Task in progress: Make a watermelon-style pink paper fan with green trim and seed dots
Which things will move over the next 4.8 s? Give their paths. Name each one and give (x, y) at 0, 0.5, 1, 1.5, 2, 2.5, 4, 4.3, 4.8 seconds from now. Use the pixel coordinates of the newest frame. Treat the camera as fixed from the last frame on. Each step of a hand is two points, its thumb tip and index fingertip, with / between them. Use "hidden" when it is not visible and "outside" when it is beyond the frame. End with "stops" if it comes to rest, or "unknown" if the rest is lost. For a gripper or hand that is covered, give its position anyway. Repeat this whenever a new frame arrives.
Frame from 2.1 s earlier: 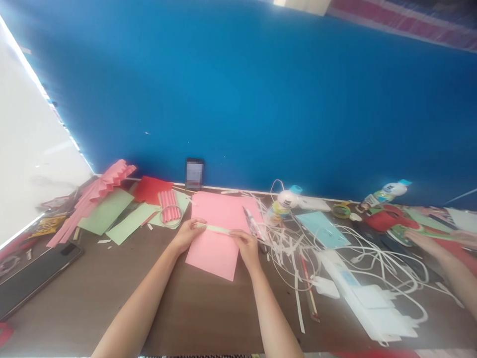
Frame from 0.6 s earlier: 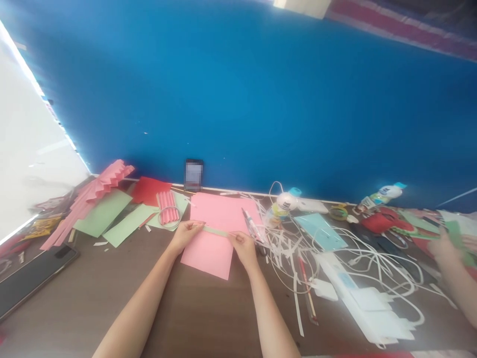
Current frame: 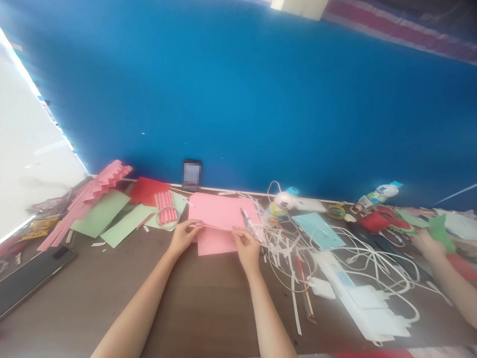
pink paper with green trim: (217, 239) (217, 231) (218, 231) (216, 226) (216, 225) (216, 225) (216, 240) stops
left hand: (202, 225)/(203, 221) (205, 227)/(208, 224) (205, 227)/(207, 230) (202, 222)/(196, 224) (203, 221)/(193, 215) (202, 221)/(194, 210) (202, 224)/(203, 226) (205, 229)/(205, 221) (201, 224)/(201, 219)
right hand: (236, 232)/(234, 229) (233, 233)/(232, 233) (234, 230)/(231, 231) (230, 230)/(232, 238) (232, 228)/(235, 227) (232, 228)/(241, 219) (234, 230)/(233, 232) stops

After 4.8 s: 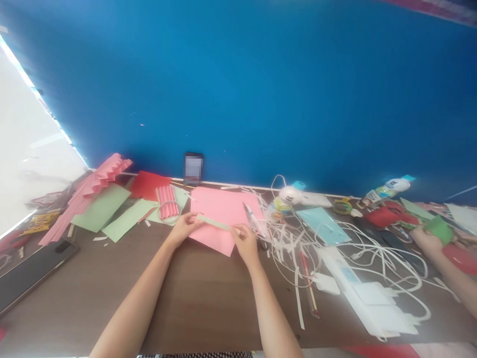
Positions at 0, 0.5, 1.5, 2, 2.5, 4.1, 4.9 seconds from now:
pink paper with green trim: (215, 234) (213, 241) (211, 248) (211, 246) (209, 238) (214, 226) (214, 227)
large light green paper sheet: (102, 207) (102, 207) (102, 207) (102, 207) (102, 207) (61, 193) (83, 201)
left hand: (203, 219)/(203, 214) (205, 221)/(206, 221) (208, 224)/(204, 227) (204, 223)/(202, 226) (200, 218)/(200, 221) (58, 212)/(32, 210) (63, 222)/(65, 219)
right hand: (233, 227)/(233, 228) (222, 235)/(219, 233) (219, 238)/(218, 242) (223, 236)/(223, 239) (226, 232)/(226, 233) (231, 225)/(230, 227) (230, 225)/(230, 227)

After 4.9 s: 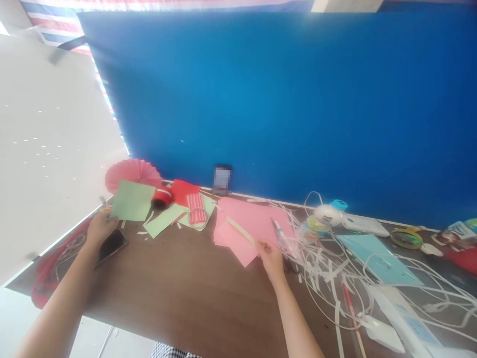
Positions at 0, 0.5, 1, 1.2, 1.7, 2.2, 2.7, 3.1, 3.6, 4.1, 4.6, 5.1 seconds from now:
pink paper with green trim: (239, 239) (239, 239) (239, 240) (239, 240) (239, 240) (233, 244) (234, 249) (234, 244) (235, 245) (237, 248) (237, 244) (242, 240)
large light green paper sheet: (133, 201) (129, 201) (125, 201) stops
red thread spool: (162, 198) (162, 198) (162, 198) (162, 198) (164, 197) (147, 219) (147, 219) (153, 215) stops

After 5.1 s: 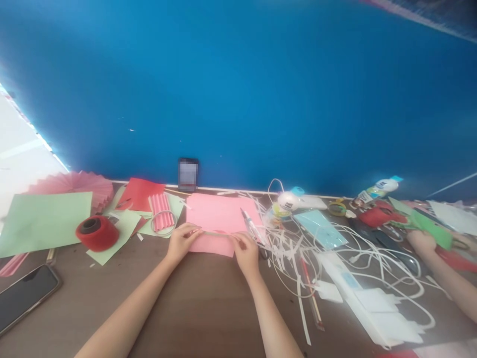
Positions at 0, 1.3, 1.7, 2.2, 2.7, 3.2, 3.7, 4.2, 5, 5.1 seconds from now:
pink paper with green trim: (214, 240) (215, 226) (214, 226) (212, 230) (212, 233) (212, 230) (214, 229) (214, 233) (216, 237) (216, 237)
left hand: (201, 230)/(203, 229) (201, 228)/(196, 231) (200, 227)/(191, 225) (202, 227)/(198, 221) (202, 228)/(192, 210) (204, 232)/(191, 208) (202, 232)/(200, 223) (203, 235)/(203, 238) (206, 241)/(208, 231) (207, 242)/(209, 231)
right hand: (233, 235)/(231, 237) (232, 235)/(232, 237) (230, 234)/(231, 235) (231, 233)/(231, 236) (228, 235)/(228, 237) (229, 235)/(233, 228) (231, 236)/(229, 231) (229, 241)/(227, 231) stops

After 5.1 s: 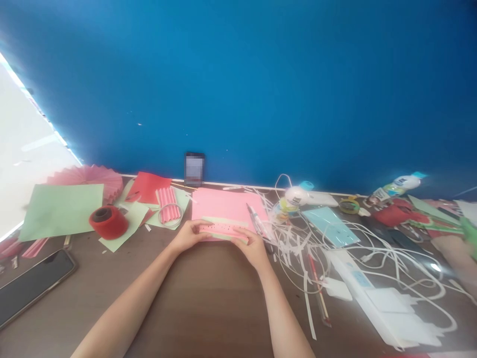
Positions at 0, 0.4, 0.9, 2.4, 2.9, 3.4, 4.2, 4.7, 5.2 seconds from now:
pink paper with green trim: (221, 230) (222, 228) (221, 230) (213, 250) (213, 254) (210, 263) (219, 231) (219, 229) (219, 238)
left hand: (212, 234)/(214, 224) (208, 227)/(210, 220) (209, 226)/(209, 226) (213, 226)/(216, 229) (216, 230)/(219, 238) (220, 238)/(224, 246) (209, 226)/(207, 213) (207, 225)/(207, 221) (204, 234)/(212, 236)
right hand: (233, 237)/(233, 227) (236, 236)/(235, 226) (237, 233)/(236, 233) (220, 241)/(223, 242) (221, 239)/(225, 234) (224, 238)/(223, 227) (236, 229)/(236, 227) (236, 231)/(238, 223) (237, 240)/(229, 240)

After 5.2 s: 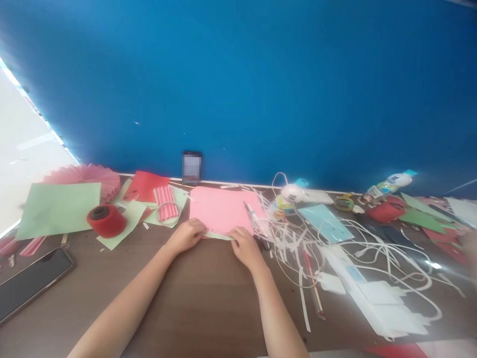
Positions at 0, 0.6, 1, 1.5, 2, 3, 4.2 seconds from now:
left hand: (202, 231)/(209, 233) (208, 234)/(207, 236) (206, 227)/(202, 231) (204, 222)/(199, 225) (203, 221)/(201, 222) (213, 225)/(214, 214) (212, 225)/(215, 219)
right hand: (234, 236)/(226, 237) (228, 237)/(223, 236) (229, 232)/(230, 239) (229, 230)/(231, 235) (225, 233)/(228, 232) (225, 233)/(220, 232) (223, 237)/(213, 232)

